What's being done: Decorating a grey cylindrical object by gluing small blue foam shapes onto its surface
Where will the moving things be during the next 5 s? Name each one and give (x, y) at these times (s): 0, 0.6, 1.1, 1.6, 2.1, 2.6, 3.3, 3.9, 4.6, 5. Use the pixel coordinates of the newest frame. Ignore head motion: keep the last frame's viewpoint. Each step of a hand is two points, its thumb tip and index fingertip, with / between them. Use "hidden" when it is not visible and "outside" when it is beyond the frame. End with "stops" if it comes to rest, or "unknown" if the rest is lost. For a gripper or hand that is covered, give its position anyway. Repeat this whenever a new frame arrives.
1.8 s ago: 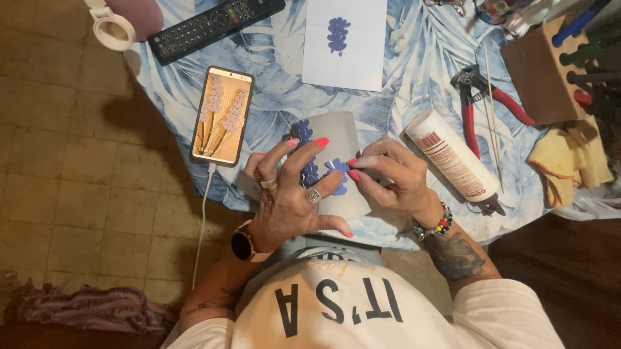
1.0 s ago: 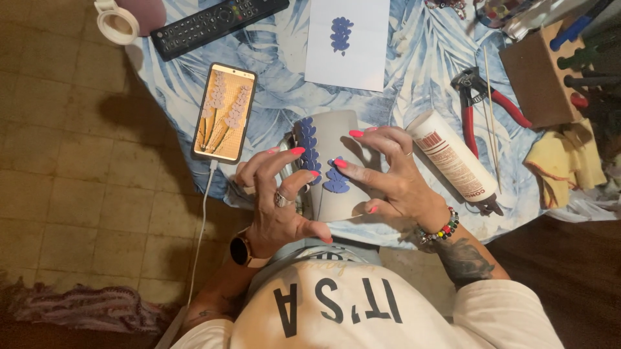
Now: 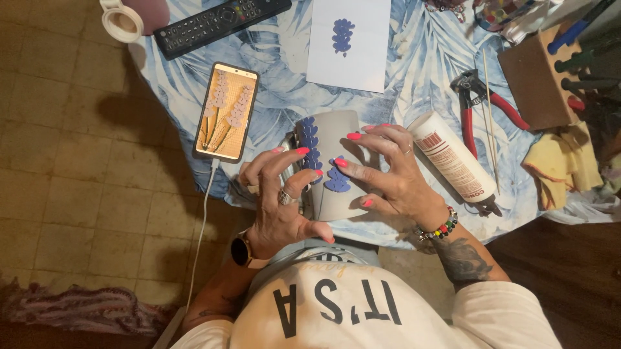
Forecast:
small blue foam petal: hidden hidden hidden hidden hidden hidden (335, 46) (350, 56) (399, 254) (413, 266)
left hand: (338, 244)/(320, 174) (336, 243)/(317, 173) (324, 243)/(304, 176) (317, 247)/(300, 179) (323, 194)/(307, 196) (291, 171)/(277, 152) (284, 165)/(271, 149) (283, 180)/(273, 160) (389, 263)/(390, 245) (405, 265)/(406, 254)
right hand: (361, 209)/(335, 168) (359, 208)/(335, 167) (474, 155)/(458, 121) (421, 176)/(416, 189) (419, 133)/(419, 133) (351, 60)/(345, 45) (343, 59)/(338, 48) (359, 60)/(359, 56) (412, 263)/(402, 260) (419, 267)/(421, 274)

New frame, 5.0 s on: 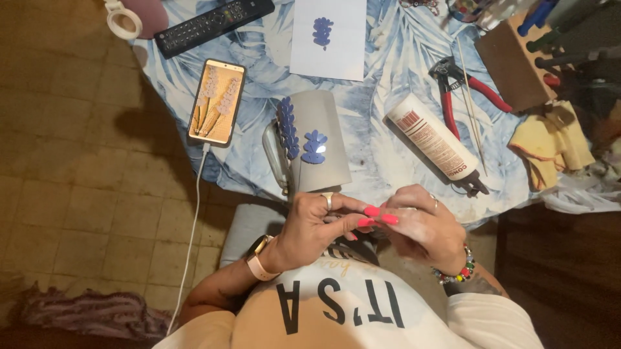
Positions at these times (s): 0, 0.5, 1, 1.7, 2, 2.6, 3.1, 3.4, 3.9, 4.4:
white glue bottle with dark nozzle: (434, 140) (434, 140) (434, 140) (434, 140) (432, 140) (517, 94) (558, 154) (543, 157) stops
small blue foam petal: (375, 219) (393, 218) (392, 216) (376, 217) (369, 220) (357, 198) (369, 186) stops
left hand: (368, 218)/(370, 210) (384, 223)/(386, 219) (387, 220)/(392, 213) (372, 221)/(375, 216) (364, 220)/(363, 216) (356, 203)/(346, 196) (366, 189)/(356, 185) stops
right hand: (380, 220)/(379, 222) (395, 219)/(409, 218) (408, 229)/(407, 218) (394, 235)/(389, 212) (431, 157)/(455, 121) (473, 137)/(501, 127) (567, 196)/(559, 121) (521, 194)/(528, 131) (508, 195)/(516, 134) (505, 196)/(515, 133)

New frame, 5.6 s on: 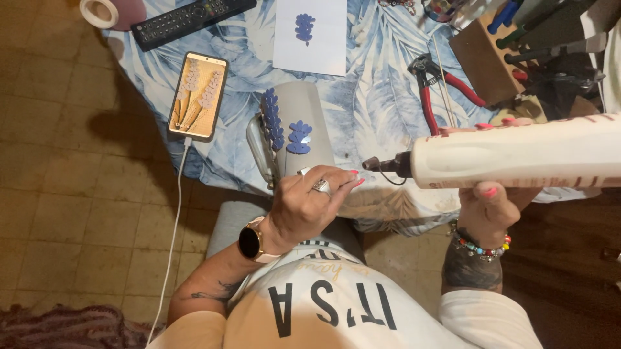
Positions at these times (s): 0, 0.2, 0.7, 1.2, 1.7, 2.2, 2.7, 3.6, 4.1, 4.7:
white glue bottle with dark nozzle: (519, 154) (522, 109) (421, 111) (415, 111) stops
grey cylindrical mug with handle: (298, 130) (298, 130) (298, 130) (298, 130) (298, 130) (298, 130) (298, 130) (298, 130) (282, 123) (279, 123)
small blue foam petal: (360, 176) (359, 178) (357, 198) (346, 183) (351, 180) (358, 181) (354, 180) (353, 171) (301, 118) (283, 113)
left hand: (357, 180)/(348, 176) (356, 182)/(346, 178) (349, 200)/(350, 196) (342, 178)/(349, 178) (346, 178)/(349, 176) (350, 179)/(353, 179) (348, 182)/(355, 180) (329, 177)/(356, 195) (272, 167)/(262, 141) (271, 150)/(266, 115)
right hand: (485, 185)/(514, 121) (505, 134)/(508, 100) (410, 134)/(439, 108) (348, 183)/(358, 175) (355, 173)/(357, 176) (359, 178)/(366, 179) (353, 178)/(360, 177) (348, 174)/(360, 167) (299, 120)/(307, 109) (286, 118)/(287, 104)

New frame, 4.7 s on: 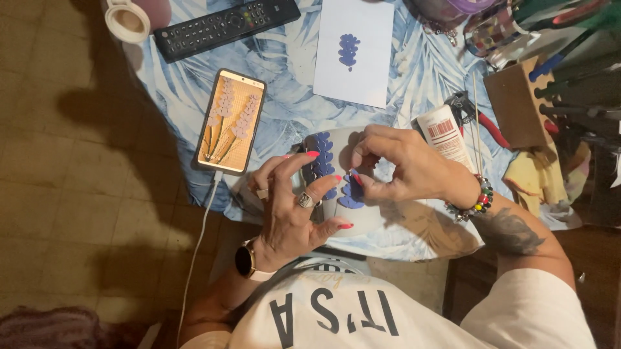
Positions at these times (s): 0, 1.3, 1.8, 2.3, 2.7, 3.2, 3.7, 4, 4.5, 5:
left hand: (350, 227)/(337, 179) (359, 222)/(347, 173) (360, 225)/(348, 174) (357, 221)/(347, 173) (361, 222)/(349, 172) (360, 220)/(349, 172) (359, 219)/(347, 171) (359, 221)/(345, 172) (359, 218)/(344, 171) (354, 225)/(340, 171)
right hand: (354, 179)/(357, 164) (362, 170)/(349, 163) (359, 175)/(352, 169) (361, 170)/(354, 162) (361, 171)/(353, 165) (363, 169)/(354, 165) (360, 169)/(353, 166) (368, 179)/(357, 176) (364, 180)/(352, 177) (373, 156)/(367, 151)

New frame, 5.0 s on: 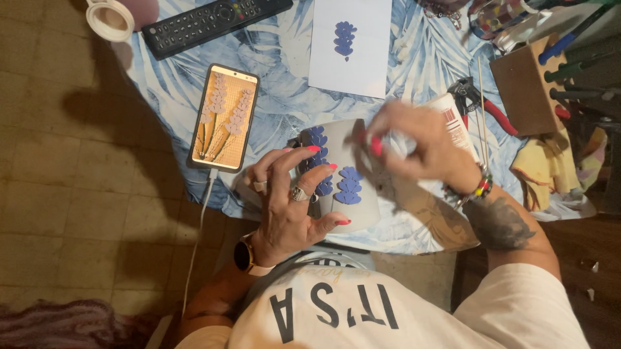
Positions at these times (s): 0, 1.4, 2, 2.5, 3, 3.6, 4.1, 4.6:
white glue bottle with dark nozzle: (458, 136) (458, 136) (458, 136) (458, 136) (449, 141) (588, 194) (571, 196) (563, 189)
small blue foam petal: (346, 59) (416, 116) (500, 284) (538, 313) (512, 312) (497, 293) (491, 293) (484, 286)
left hand: (348, 224)/(334, 168) (372, 273)/(361, 215) (443, 262)/(438, 241) (465, 271)/(461, 263) (447, 271)/(450, 269) (442, 256)/(437, 252) (437, 256)/(435, 256) (434, 253)/(428, 254)
right hand: (370, 151)/(364, 146) (405, 104)/(414, 111) (440, 246)/(486, 228) (461, 265)/(532, 266) (467, 180)/(502, 153) (596, 250)/(600, 179) (532, 242)/(574, 194) (531, 231)/(564, 189)

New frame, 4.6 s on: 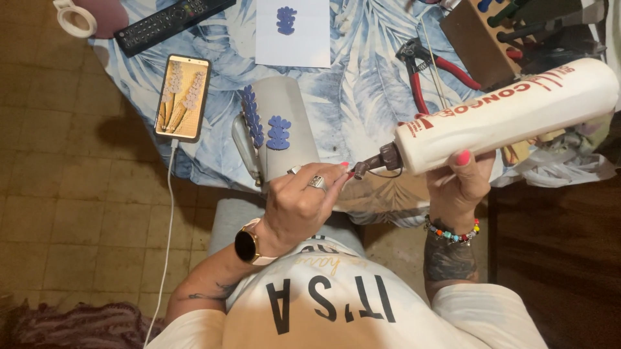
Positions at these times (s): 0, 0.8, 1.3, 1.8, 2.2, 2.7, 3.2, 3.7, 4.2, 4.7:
white glue bottle with dark nozzle: (505, 117) (510, 123) (413, 92) (405, 100) stops
small blue foam petal: (349, 171) (351, 170) (354, 189) (345, 177) (345, 171) (344, 167) (337, 167) (296, 119) (279, 108) (275, 108)
left hand: (346, 174)/(340, 177) (348, 172)/(343, 175) (346, 190)/(353, 186) (338, 166)/(355, 164) (336, 166)/(357, 158) (334, 167)/(351, 164) (329, 170)/(344, 167) (253, 193)/(282, 188) (241, 154)/(240, 130) (241, 152)/(243, 133)
right hand: (460, 154)/(488, 108) (460, 161)/(497, 123) (406, 121)/(434, 102) (351, 184)/(354, 178) (350, 174)/(356, 170) (341, 164)/(349, 164) (333, 166)/(340, 168) (299, 123)/(302, 116) (283, 108)/(283, 103) (282, 109)/(279, 103)

